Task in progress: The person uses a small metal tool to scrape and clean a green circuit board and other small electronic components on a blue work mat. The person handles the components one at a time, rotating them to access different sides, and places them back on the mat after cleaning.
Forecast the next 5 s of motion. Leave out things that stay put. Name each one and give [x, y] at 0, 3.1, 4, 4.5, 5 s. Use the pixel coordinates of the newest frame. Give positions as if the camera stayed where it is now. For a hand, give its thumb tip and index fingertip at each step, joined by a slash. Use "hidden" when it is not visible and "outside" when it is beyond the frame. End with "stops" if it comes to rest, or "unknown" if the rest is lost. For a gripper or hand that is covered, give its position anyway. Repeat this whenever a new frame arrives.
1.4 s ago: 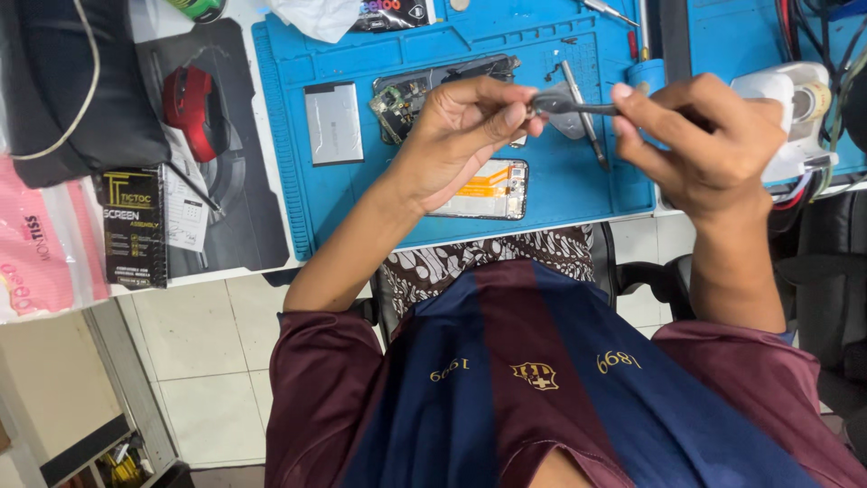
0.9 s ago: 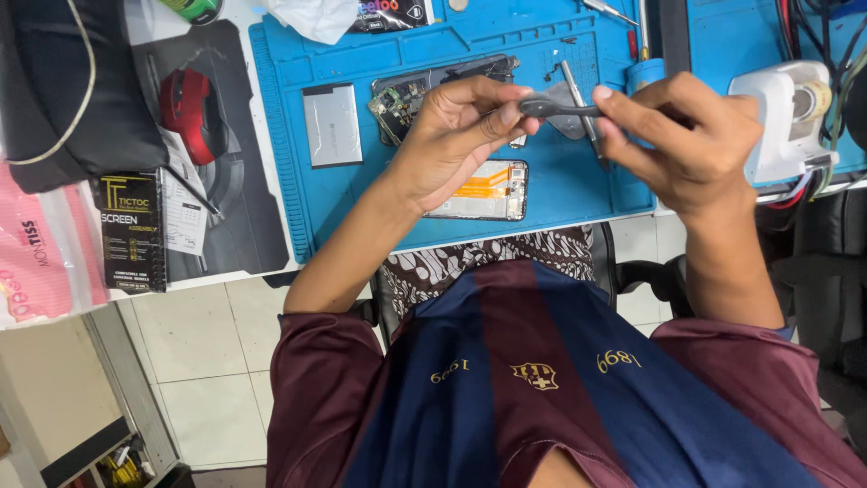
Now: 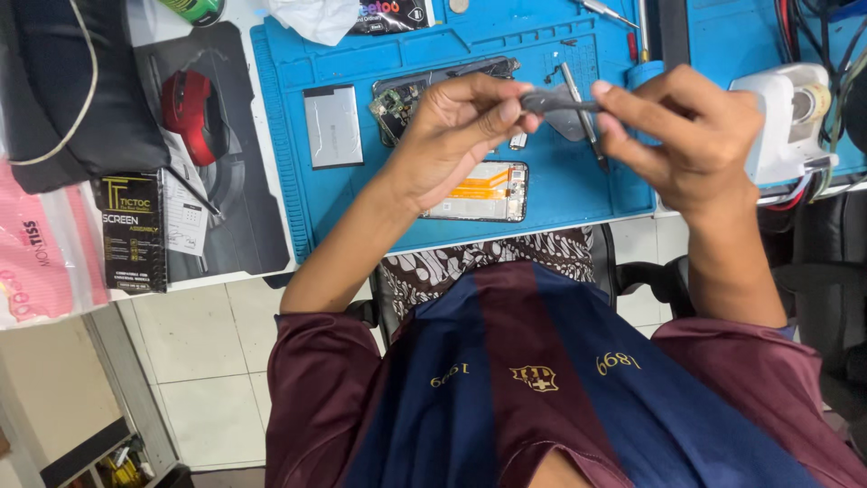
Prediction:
black toothbrush with red accent: [620, 108] hidden [591, 120] [603, 131] [604, 141]
small green circuit board: [524, 107] [510, 138] [500, 91] [506, 126] [511, 134]
left hand: [508, 112]/[521, 94] [514, 162]/[506, 124] [486, 113]/[495, 78] [496, 136]/[505, 105] [504, 148]/[517, 115]

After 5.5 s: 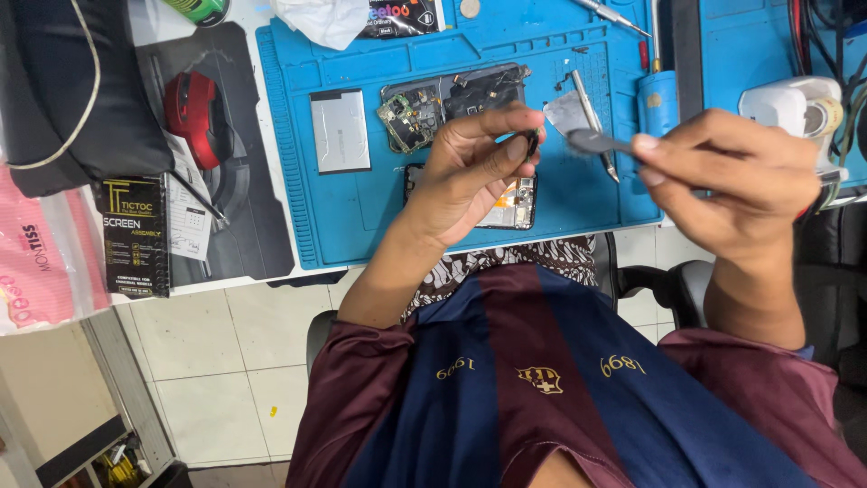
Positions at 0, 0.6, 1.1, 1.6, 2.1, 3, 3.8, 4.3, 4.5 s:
black toothbrush with red accent: [667, 155] [630, 164] [628, 174] [638, 168] [639, 176] [638, 173] [638, 167] [644, 171] [659, 164]
small green circuit board: [531, 142] [534, 146] [535, 150] [537, 157] [539, 165] [545, 169] [545, 164] [538, 153] [542, 150]
left hand: [520, 154]/[531, 126] [524, 160]/[535, 136] [525, 161]/[538, 134] [526, 166]/[541, 140] [530, 168]/[543, 147] [539, 190]/[553, 153] [537, 177]/[551, 146] [537, 173]/[536, 136] [537, 172]/[529, 120]
right hand: [637, 155]/[633, 133] [619, 169]/[605, 149] [623, 180]/[611, 152] [627, 171]/[616, 153] [639, 179]/[625, 156] [620, 186]/[612, 164] [625, 172]/[623, 150] [630, 171]/[627, 145] [634, 167]/[627, 143]

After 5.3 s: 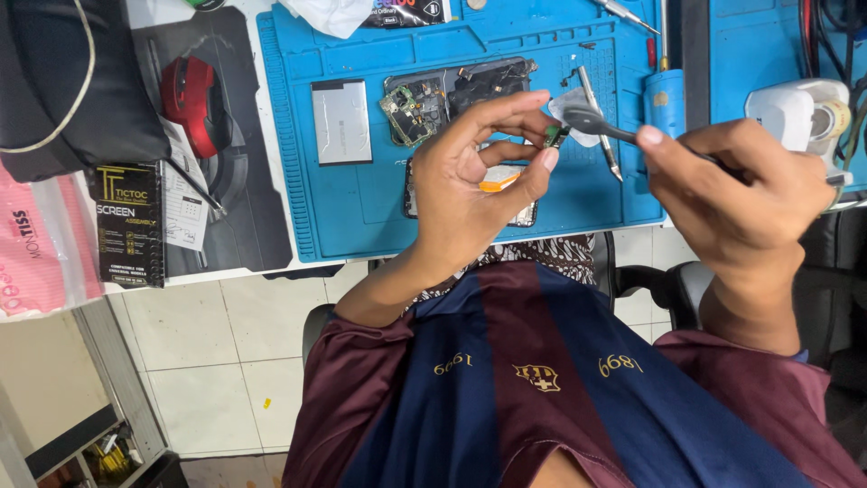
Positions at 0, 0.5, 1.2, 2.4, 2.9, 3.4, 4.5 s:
black toothbrush with red accent: [672, 149] [672, 147] [662, 154] [664, 148] [624, 162] [665, 167] [625, 185]
small green circuit board: [555, 136] [555, 129] [554, 132] [546, 114] [548, 115] [590, 179] [573, 141]
left hand: [551, 159]/[538, 102] [550, 152]/[536, 95] [551, 152]/[537, 106] [531, 112]/[538, 91] [531, 118]/[522, 98] [556, 183]/[572, 189] [560, 150]/[564, 134]
right hand: [643, 159]/[637, 136] [642, 159]/[637, 137] [634, 158]/[627, 132] [640, 154]/[643, 129] [625, 158]/[631, 133] [601, 183]/[592, 183] [583, 157]/[591, 141]

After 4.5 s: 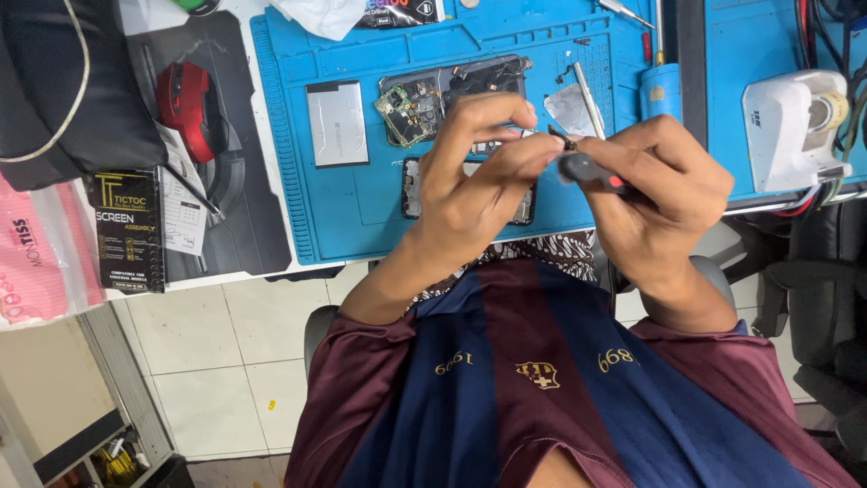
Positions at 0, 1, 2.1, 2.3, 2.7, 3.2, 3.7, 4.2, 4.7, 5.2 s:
black toothbrush with red accent: [618, 183] [566, 118] [567, 116] [564, 127] [568, 145] [590, 159] [575, 167] [592, 163] [593, 161] [603, 157]
small green circuit board: [564, 140] [526, 112] [528, 119] [526, 124] [519, 122] [519, 139] [531, 138] [538, 145] [535, 141] [543, 137]
left hand: [551, 149]/[554, 133] [522, 124]/[510, 111] [527, 128]/[518, 115] [526, 131]/[514, 119] [513, 132]/[507, 113] [502, 149]/[509, 135] [526, 160]/[522, 141] [532, 162]/[528, 142] [521, 149]/[524, 136] [526, 165]/[538, 132]
right hand: [575, 155]/[582, 140] [536, 115]/[541, 108] [531, 118]/[543, 125] [530, 122]/[541, 126] [520, 142]/[536, 123] [512, 163]/[551, 109] [533, 161]/[547, 123] [547, 152]/[555, 131] [551, 138]/[551, 132] [564, 130]/[559, 125]

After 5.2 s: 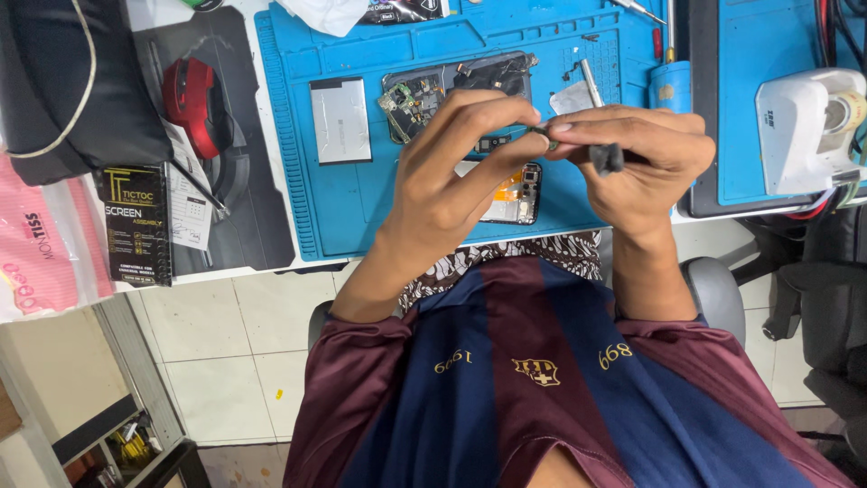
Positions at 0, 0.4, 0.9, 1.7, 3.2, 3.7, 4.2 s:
black toothbrush with red accent: [610, 156] [597, 157] [597, 160] [600, 147] [585, 159] [595, 147] [615, 132]
small green circuit board: [547, 136] [542, 141] [540, 146] [534, 147] [534, 147] [538, 138] [538, 124]
left hand: [529, 164]/[541, 131] [518, 157]/[541, 141] [535, 162]/[533, 144] [532, 174]/[531, 148] [528, 166]/[522, 145] [523, 148]/[521, 122] [521, 145]/[526, 134]
right hand: [570, 129]/[565, 123] [561, 144]/[555, 128] [559, 150]/[550, 133] [542, 141]/[547, 129] [543, 139]/[540, 134] [556, 127]/[551, 122] [562, 122]/[561, 110]

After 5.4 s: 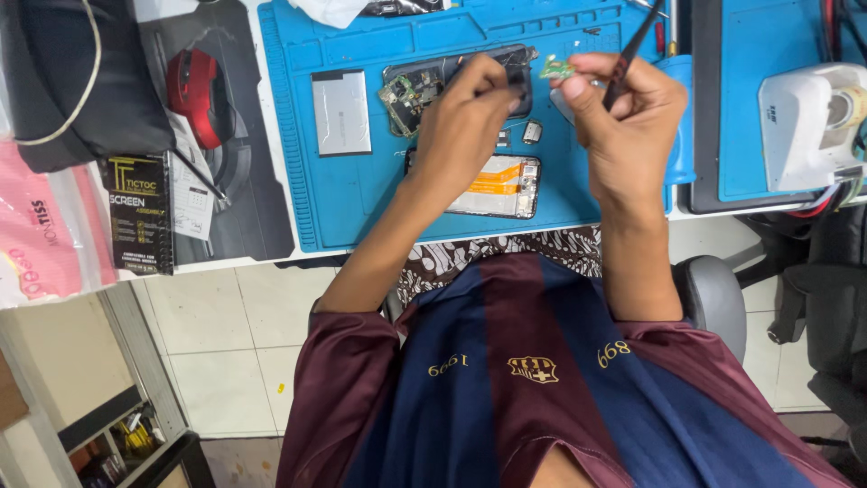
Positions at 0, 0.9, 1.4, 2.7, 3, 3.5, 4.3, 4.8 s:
black toothbrush with red accent: [622, 65] [574, 133] [573, 144] [568, 159] [567, 157] [579, 150] [573, 139] [578, 131]
small green circuit board: [558, 69] [512, 91] [505, 91] [503, 100] [497, 99] [499, 103] [492, 107] [492, 95]
left hand: [512, 103]/[525, 86] [505, 110]/[504, 70] [497, 114]/[496, 90] [495, 123]/[485, 106] [492, 119]/[485, 101] [496, 124]/[489, 107] [491, 118]/[489, 96] [486, 115]/[482, 98]
right hand: [569, 80]/[577, 63] [554, 126]/[556, 94] [549, 143]/[555, 111] [556, 145]/[567, 111] [551, 153]/[563, 124] [552, 155]/[559, 125] [547, 146]/[556, 116] [551, 137]/[564, 104]

